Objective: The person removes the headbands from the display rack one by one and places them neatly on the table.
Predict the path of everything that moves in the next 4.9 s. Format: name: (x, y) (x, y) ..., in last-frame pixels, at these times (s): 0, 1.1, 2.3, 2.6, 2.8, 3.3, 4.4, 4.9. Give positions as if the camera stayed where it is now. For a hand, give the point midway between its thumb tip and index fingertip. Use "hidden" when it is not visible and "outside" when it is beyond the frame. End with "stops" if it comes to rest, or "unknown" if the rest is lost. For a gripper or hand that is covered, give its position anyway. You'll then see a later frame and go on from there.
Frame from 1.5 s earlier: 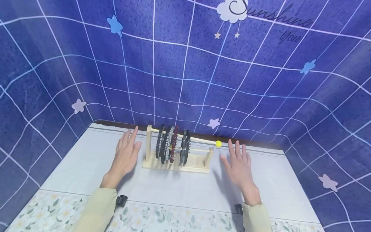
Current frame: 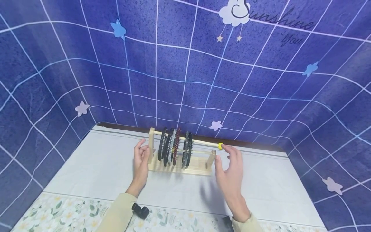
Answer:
black toothed headband: (190, 150) (190, 150) (192, 148) (193, 148) (194, 148) (197, 146) (205, 138) (209, 136)
right hand: (216, 151) (190, 152) (187, 152) (189, 151) (190, 151) (194, 150) (205, 146) (208, 145)

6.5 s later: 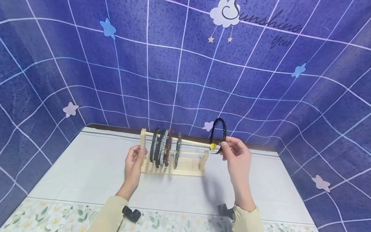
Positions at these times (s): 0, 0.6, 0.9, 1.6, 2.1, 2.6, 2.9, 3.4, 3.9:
black toothed headband: (219, 135) (223, 136) (226, 135) (227, 137) (226, 141) (230, 143) (227, 148) (221, 154) (218, 157)
right hand: (219, 141) (223, 143) (226, 145) (229, 145) (227, 152) (232, 156) (230, 161) (225, 166) (221, 169)

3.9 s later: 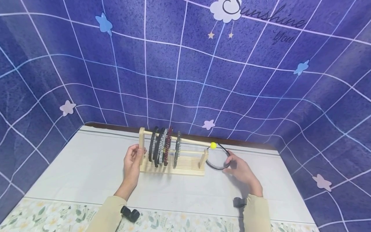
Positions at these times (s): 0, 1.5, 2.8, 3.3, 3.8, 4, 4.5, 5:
right hand: (221, 168) (224, 161) (224, 142) (213, 142) (192, 149) (186, 151) (177, 153) (175, 154)

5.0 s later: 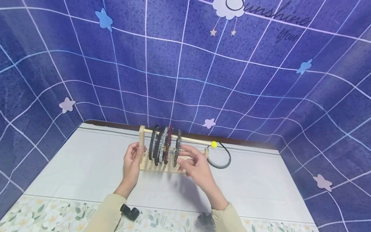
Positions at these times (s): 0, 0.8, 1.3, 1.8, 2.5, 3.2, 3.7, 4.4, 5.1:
gray toothed headband: (178, 148) (179, 147) (183, 143) (189, 140) (195, 137) (201, 134) (208, 133) (219, 134) (224, 138)
right hand: (175, 153) (176, 154) (179, 151) (185, 148) (191, 145) (198, 143) (205, 142) (217, 139) (222, 142)

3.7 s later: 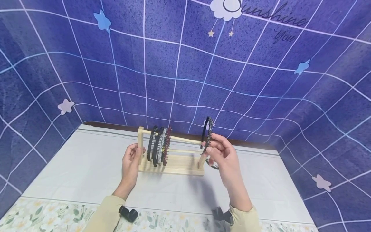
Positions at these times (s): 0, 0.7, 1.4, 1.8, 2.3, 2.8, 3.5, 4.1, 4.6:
gray toothed headband: (207, 134) (218, 135) (223, 139) (228, 142) (231, 143) (231, 138) (232, 145) (234, 146) (239, 151)
right hand: (204, 142) (216, 140) (221, 143) (226, 143) (228, 146) (232, 146) (232, 150) (237, 156) (243, 162)

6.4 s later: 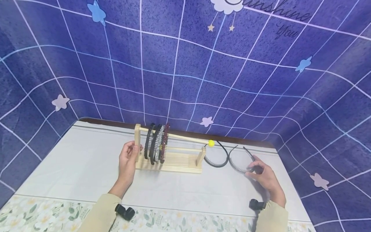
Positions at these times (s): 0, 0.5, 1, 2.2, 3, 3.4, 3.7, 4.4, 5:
right hand: (243, 172) (243, 168) (245, 165) (246, 143) (221, 140) (206, 143) (195, 146) (174, 153) (166, 149)

